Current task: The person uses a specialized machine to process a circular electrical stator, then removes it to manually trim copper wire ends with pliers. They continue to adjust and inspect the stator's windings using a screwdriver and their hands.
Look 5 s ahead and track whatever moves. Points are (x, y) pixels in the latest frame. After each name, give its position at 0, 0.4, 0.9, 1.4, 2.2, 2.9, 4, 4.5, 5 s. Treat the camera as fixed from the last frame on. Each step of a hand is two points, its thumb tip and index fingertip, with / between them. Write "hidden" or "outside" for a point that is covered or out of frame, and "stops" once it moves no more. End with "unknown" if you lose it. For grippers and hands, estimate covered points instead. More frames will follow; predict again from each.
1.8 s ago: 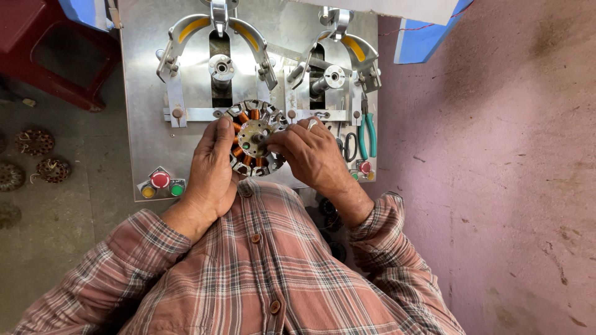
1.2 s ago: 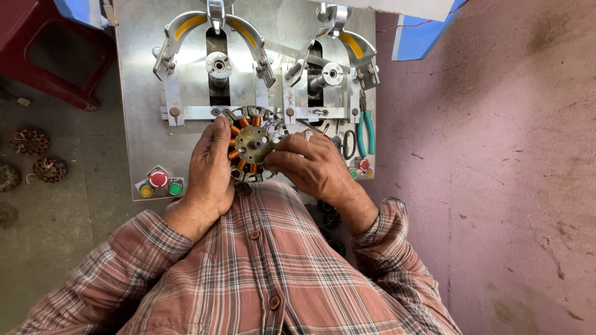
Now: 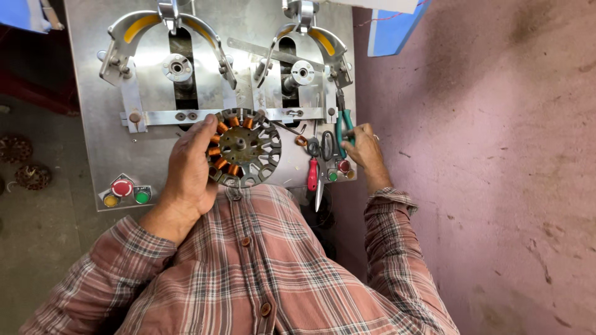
round stator with copper windings: (240, 147) (242, 150) (259, 154) (259, 157) (260, 154) (263, 156) (263, 153) (259, 143) (262, 146)
teal-handled pliers: (344, 123) (334, 125) (338, 165) (323, 168) (343, 173) (323, 176) (323, 169) (319, 160) (318, 159)
left hand: (208, 119)/(225, 123) (213, 121)/(227, 124) (238, 127)/(251, 121) (243, 128)/(251, 115) (244, 125)/(254, 118) (252, 127)/(260, 116) (253, 123)/(254, 110) (248, 116)/(248, 102) (250, 118)/(251, 104)
right hand: (341, 142)/(347, 134) (343, 149)/(343, 139) (364, 166)/(350, 164) (353, 165)/(341, 166) (362, 193)/(356, 164) (338, 190)/(330, 172) (330, 177)/(356, 149) (330, 167)/(353, 142) (333, 169)/(344, 157)

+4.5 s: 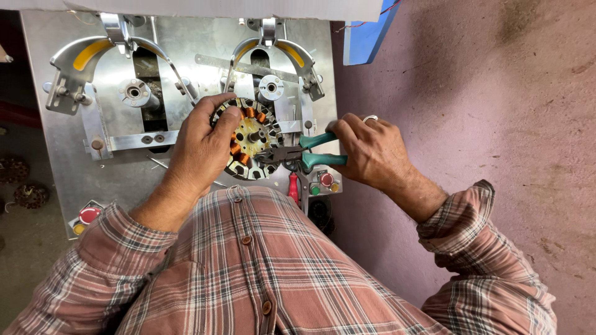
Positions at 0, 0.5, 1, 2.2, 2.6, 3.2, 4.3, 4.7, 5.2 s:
round stator with copper windings: (248, 138) (251, 140) (251, 138) (250, 126) (255, 122) (250, 123) (243, 131) (239, 128) (238, 132)
teal-handled pliers: (306, 152) (302, 149) (302, 148) (311, 137) (311, 134) (312, 130) (296, 115) stops
left hand: (236, 110)/(236, 99) (238, 112)/(239, 101) (237, 107)/(238, 97) (236, 96)/(237, 83) (242, 93)/(239, 78) (233, 96)/(237, 88) (238, 111)/(232, 94) (236, 110)/(224, 86) (233, 117)/(222, 89)
right hand: (318, 160)/(339, 135) (321, 161)/(330, 148) (310, 163)/(339, 130) (314, 150)/(343, 126) (322, 127)/(343, 118) (322, 149)/(333, 132) (306, 140)/(308, 131) (264, 160)/(261, 150) (263, 169)/(258, 163)

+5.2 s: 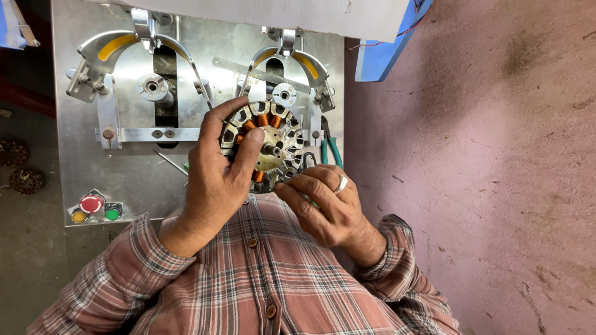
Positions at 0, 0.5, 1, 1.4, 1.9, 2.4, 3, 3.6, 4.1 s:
round stator with copper windings: (262, 147) (262, 148) (262, 145) (254, 139) (252, 143) (253, 143) (253, 146) (246, 142) (247, 142)
left hand: (259, 133)/(249, 103) (260, 133)/(250, 103) (260, 134)/(248, 102) (250, 123)/(236, 94) (251, 128)/(239, 99) (250, 128)/(238, 99) (251, 133)/(240, 105) (245, 127)/(233, 101) (245, 125)/(232, 98)
right hand: (282, 185)/(279, 180) (281, 177)/(274, 170) (276, 164)/(270, 159) (271, 178)/(267, 174) (268, 179)/(265, 175) (265, 167)/(259, 161) (264, 172)/(261, 169) (256, 181)/(258, 176) (257, 178)/(257, 171)

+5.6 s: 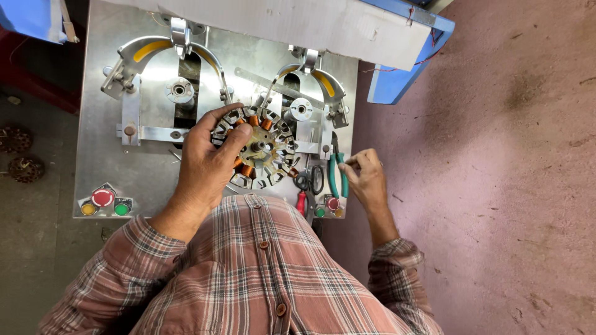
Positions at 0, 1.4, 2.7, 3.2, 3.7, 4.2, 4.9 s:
round stator with copper windings: (254, 147) (260, 156) (282, 156) (280, 144) (276, 142) (275, 150) (278, 155)
teal-handled pliers: (337, 167) (360, 170) (349, 182) (350, 161) (359, 167) (363, 179) (349, 171)
left hand: (249, 128)/(245, 109) (260, 135)/(257, 117) (290, 139)/(278, 111) (286, 127)/(271, 101) (278, 123)/(267, 99) (273, 127)/(271, 113) (282, 138)/(273, 110)
right hand: (337, 167)/(345, 165) (371, 184)/(367, 179) (347, 193)/(375, 159) (350, 149)/(379, 141) (358, 166)/(374, 151) (358, 187)/(359, 198) (333, 157)/(336, 152)

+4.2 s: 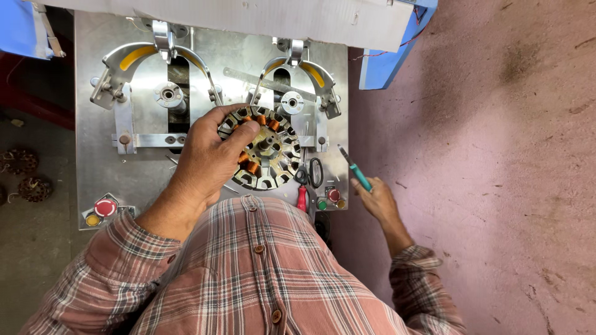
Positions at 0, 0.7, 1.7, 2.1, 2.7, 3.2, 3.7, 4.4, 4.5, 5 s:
teal-handled pliers: (357, 170) (321, 156) stops
left hand: (255, 125)/(253, 111) (263, 134)/(252, 108) (257, 127)/(247, 104) (256, 132)/(245, 111) (247, 127)/(238, 108) (249, 130)/(241, 110) (249, 128)/(241, 107) (249, 129)/(240, 108) (252, 134)/(243, 112) (252, 135)/(243, 113)
right hand: (355, 181)/(358, 191) (323, 151)/(325, 146) (276, 166)/(282, 156) (276, 182)/(279, 175) (268, 183)/(266, 178) (266, 176)/(270, 170) (267, 172)/(272, 163) (267, 174)/(272, 165) (269, 163)/(274, 150) (267, 164)/(275, 152)

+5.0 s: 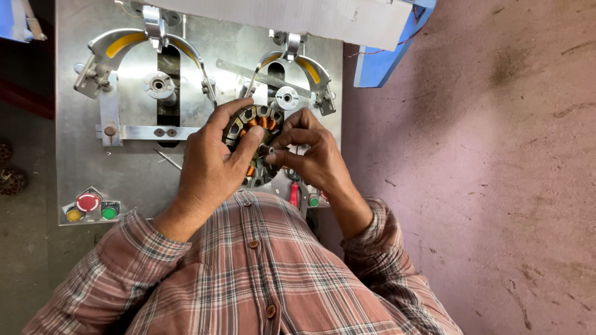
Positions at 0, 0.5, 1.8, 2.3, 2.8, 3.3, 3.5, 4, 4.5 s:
round stator with copper windings: (258, 146) (252, 145) (240, 134) (222, 122) (219, 113) (222, 118) (226, 115) (222, 117) (224, 128)
left hand: (255, 129)/(246, 107) (250, 125)/(241, 103) (236, 114)/(227, 93) (217, 100)/(208, 80) (215, 93)/(207, 74) (221, 96)/(217, 77) (226, 96)/(221, 76) (221, 96)/(216, 78) (223, 108)/(218, 90)
right hand: (269, 159)/(277, 147) (266, 156)/(272, 143) (255, 146)/(260, 134) (238, 135)/(242, 124) (232, 140)/(236, 129) (233, 148)/(239, 140) (239, 139)/(246, 128) (238, 151)/(240, 145) (236, 155)/(240, 147)

